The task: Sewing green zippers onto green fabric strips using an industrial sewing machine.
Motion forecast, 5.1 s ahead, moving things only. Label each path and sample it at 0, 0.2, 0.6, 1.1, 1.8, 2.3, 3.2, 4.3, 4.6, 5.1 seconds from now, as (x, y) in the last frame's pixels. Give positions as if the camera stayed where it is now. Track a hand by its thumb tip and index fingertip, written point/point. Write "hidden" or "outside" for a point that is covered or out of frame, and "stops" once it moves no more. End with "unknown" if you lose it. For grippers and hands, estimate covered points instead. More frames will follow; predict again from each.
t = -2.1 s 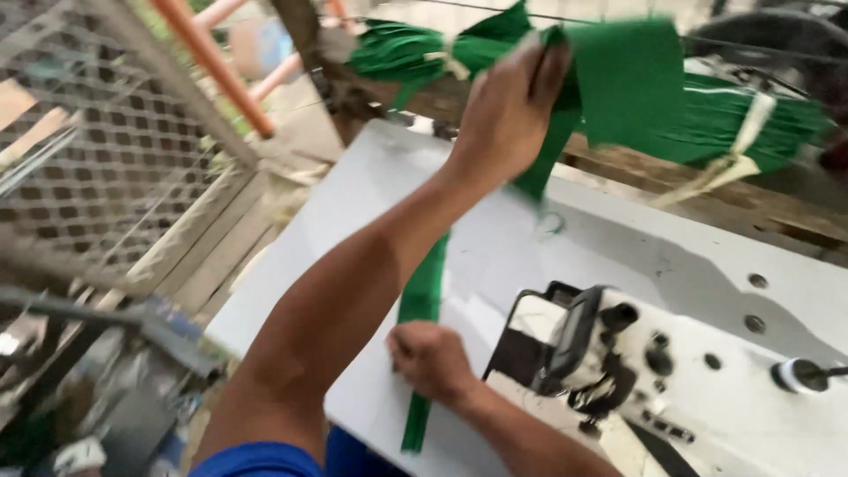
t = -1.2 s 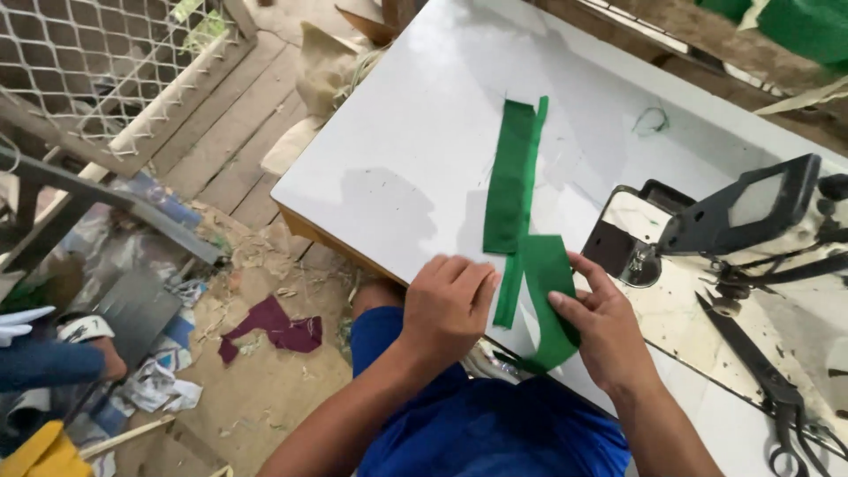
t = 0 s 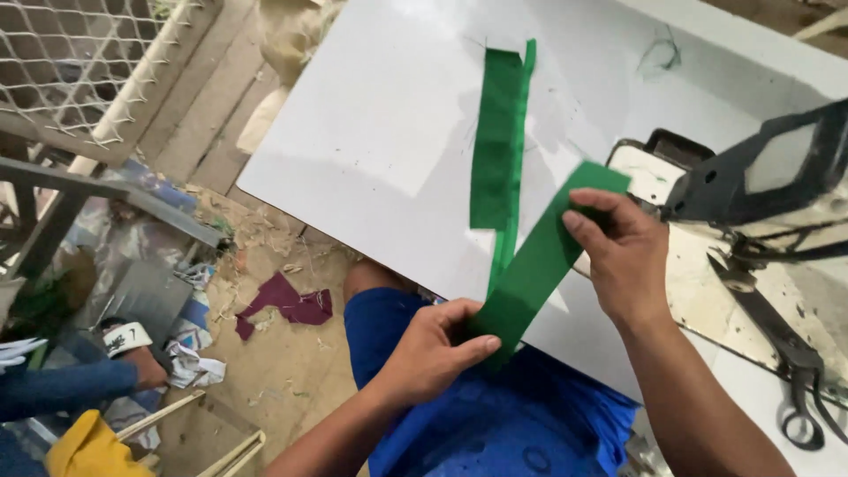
green fabric strip: (541, 265) (503, 301) (496, 336) (525, 322) (546, 313) (514, 290) (500, 307) (524, 387) (531, 413) (537, 353)
green zipper with attached fabric strip: (501, 156) (501, 156) (501, 156) (501, 156) (501, 156) (501, 156) (501, 156) (483, 199) (530, 249) (555, 236)
left hand: (499, 341)/(501, 327) (428, 307)/(413, 272) (513, 329)/(515, 221) (529, 310)/(535, 285) (533, 309)/(539, 279) (519, 267)/(519, 243) (505, 257)/(505, 240) (438, 199)/(460, 189) (527, 252)/(544, 235) (554, 287)/(550, 265)
right hand: (569, 215)/(573, 200) (553, 312)/(561, 267) (531, 324)/(533, 286) (550, 309)/(552, 291) (820, 191)/outside (546, 271)/(575, 269) (526, 248)/(516, 240) (594, 422)/(569, 404) (602, 350)/(591, 333) (580, 282)/(571, 280)

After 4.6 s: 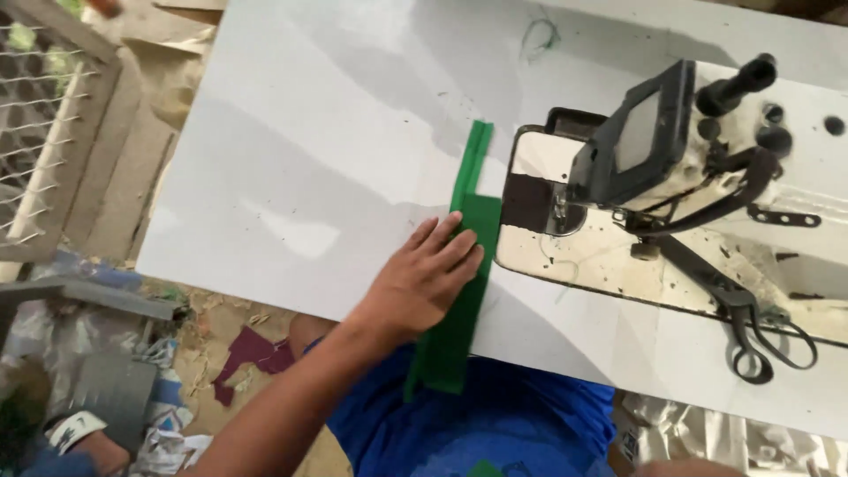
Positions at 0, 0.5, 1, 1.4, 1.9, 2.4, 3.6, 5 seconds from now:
green fabric strip: (484, 469) (481, 395) (470, 397) (464, 400) (455, 418) (413, 407) (390, 339) (423, 361)
green zipper with attached fabric strip: (464, 272) (490, 252) stops
left hand: (463, 273)/(476, 251) (488, 313)/(483, 288) (490, 316)/(490, 296) (476, 311)/(482, 300) (450, 332)/(466, 330) (411, 344)/(428, 346) (402, 301)/(410, 290) (431, 331)/(437, 313)
right hand: (543, 377)/(528, 362) (520, 294)/(511, 293) (502, 309)/(498, 304) (500, 313)/(497, 305) (475, 325)/(480, 316) (447, 332)/(446, 327) (522, 467)/(532, 462) (449, 334)/(441, 321)

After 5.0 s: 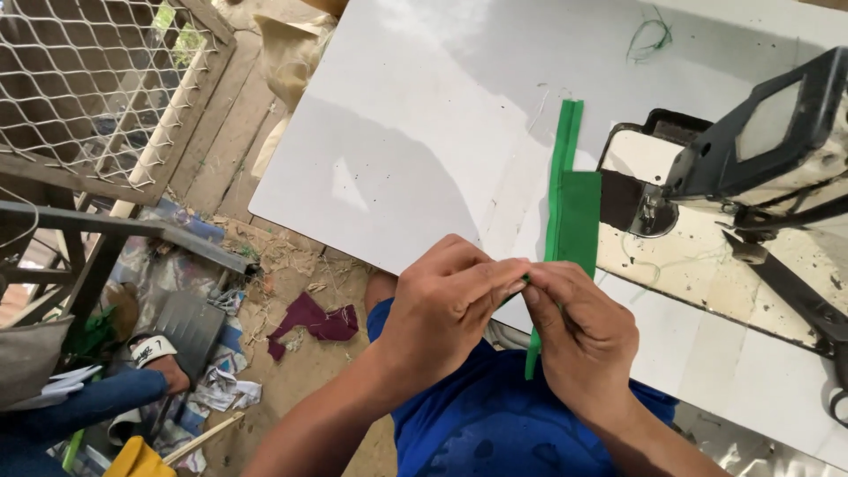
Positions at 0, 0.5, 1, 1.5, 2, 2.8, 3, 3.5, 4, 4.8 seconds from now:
green fabric strip: (517, 286) (505, 298) (498, 282) (488, 345) (475, 357) (505, 263) (519, 254) (489, 249) (449, 290) (541, 192)
green zipper with attached fabric strip: (570, 238) (570, 238) (570, 238) (570, 238) (570, 238) (570, 238) (570, 238) (570, 238) (580, 246) (786, 318)
black scissors: (804, 297) (804, 297) (804, 297) (804, 297) (804, 297) (804, 297) (804, 297) (804, 297) (804, 297) outside
left hand: (515, 277)/(525, 260) (511, 274)/(521, 260) (494, 272)/(497, 268) (453, 267)/(454, 268) (457, 288)/(460, 289) (526, 197)/(532, 199) (554, 180)/(550, 191) (525, 195)/(527, 200) (520, 207)/(514, 209) (624, 312)/(628, 244)
right hand: (528, 287)/(522, 274) (520, 286)/(515, 277) (497, 291)/(496, 267) (507, 305)/(520, 271) (482, 305)/(477, 294) (513, 257)/(512, 254) (550, 250)/(537, 234) (511, 252)/(507, 251) (556, 258)/(566, 237) (788, 286)/(808, 270)

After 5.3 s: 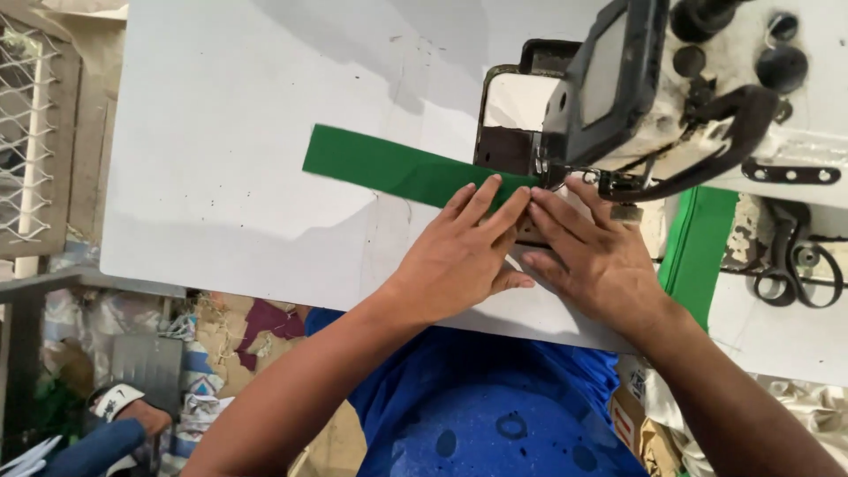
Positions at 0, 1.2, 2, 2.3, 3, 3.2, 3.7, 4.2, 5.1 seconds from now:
green fabric strip: (424, 172) (426, 170) (424, 147) (428, 146) (423, 145) (422, 148) (416, 146) (422, 150) (429, 157)
green zipper with attached fabric strip: (696, 245) (696, 245) (696, 245) (696, 245) (696, 245) (676, 244) (483, 280) (439, 210) (440, 230)
left hand: (534, 281)/(525, 206) (537, 263)/(529, 196) (529, 232)/(527, 180) (531, 231)/(530, 175) (531, 232)/(525, 176) (523, 223)/(521, 183) (503, 227)/(514, 181) (449, 245)/(473, 224) (437, 170)/(427, 172)
right hand: (528, 252)/(532, 204) (529, 244)/(537, 191) (576, 235)/(537, 218) (652, 240)/(671, 222) (733, 315)/(759, 295) (657, 294)/(641, 265) (545, 273)/(537, 247) (509, 283)/(517, 238) (483, 188)/(484, 173)

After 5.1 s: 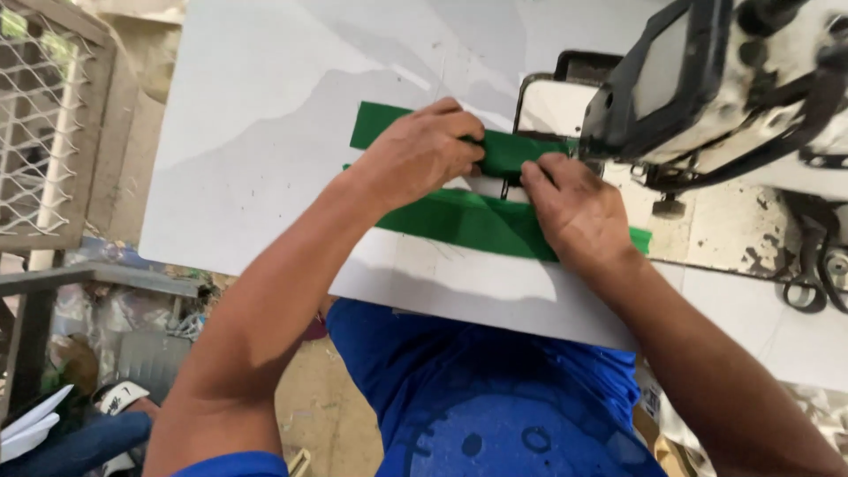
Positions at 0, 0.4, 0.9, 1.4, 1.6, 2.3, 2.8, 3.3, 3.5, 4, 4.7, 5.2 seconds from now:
green fabric strip: (477, 146) (466, 140) (456, 143) (457, 144) (455, 145) (451, 141) (433, 143) (428, 152) (420, 153) (427, 155) (445, 147) (452, 146)
green zipper with attached fabric strip: (484, 221) (484, 221) (484, 221) (484, 221) (484, 221) (484, 221) (484, 221) (484, 221) (484, 221) (484, 221) (474, 238) (460, 233)
left hand: (483, 160)/(471, 162) (480, 165)/(466, 172) (493, 198)/(506, 161) (429, 164)/(427, 170) (420, 161)/(422, 145) (395, 153)/(393, 161) (359, 148)/(360, 154) (360, 155)/(357, 157) (352, 148)/(349, 153) (349, 161)/(359, 156) (399, 207)/(378, 159) (396, 201)/(389, 155)
right hand: (526, 178)/(527, 165) (526, 182)/(525, 174) (539, 200)/(523, 169) (497, 170)/(510, 185) (472, 160)/(476, 161) (458, 174)/(457, 169) (431, 163)/(438, 158) (400, 166)/(402, 165) (402, 167)/(389, 162) (414, 176)/(409, 175) (464, 235)/(514, 168) (458, 239)/(515, 172)

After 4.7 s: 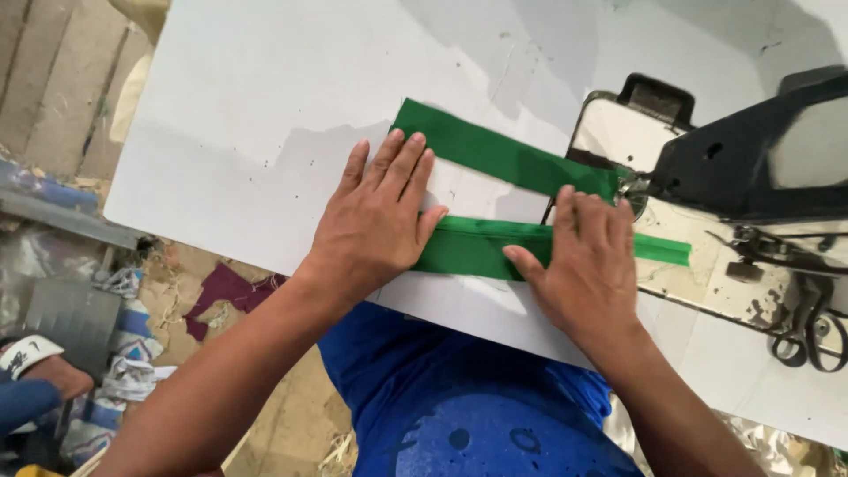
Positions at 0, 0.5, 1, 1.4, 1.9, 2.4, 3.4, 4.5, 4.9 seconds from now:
green fabric strip: (510, 156) (516, 156) (521, 154) (528, 158) (532, 156) (545, 145) (539, 135) stops
green zipper with attached fabric strip: (497, 248) (489, 241) (501, 238) (497, 223) (501, 206) (500, 193) (506, 189) (499, 184) (501, 183)
left hand: (446, 211)/(428, 153) (444, 204)/(443, 151) (446, 193)/(445, 155) (595, 206)/(602, 199) (608, 193)/(613, 190) (616, 192)/(620, 192) (603, 195)/(620, 193) (623, 207)/(613, 202) (615, 207)/(614, 200)
right hand: (503, 250)/(565, 188) (496, 253)/(567, 193) (597, 288)/(602, 264) (590, 289)/(611, 251) (592, 277)/(619, 235) (581, 272)/(618, 226) (578, 277)/(617, 223) (577, 283)/(616, 227) (579, 285)/(616, 230)

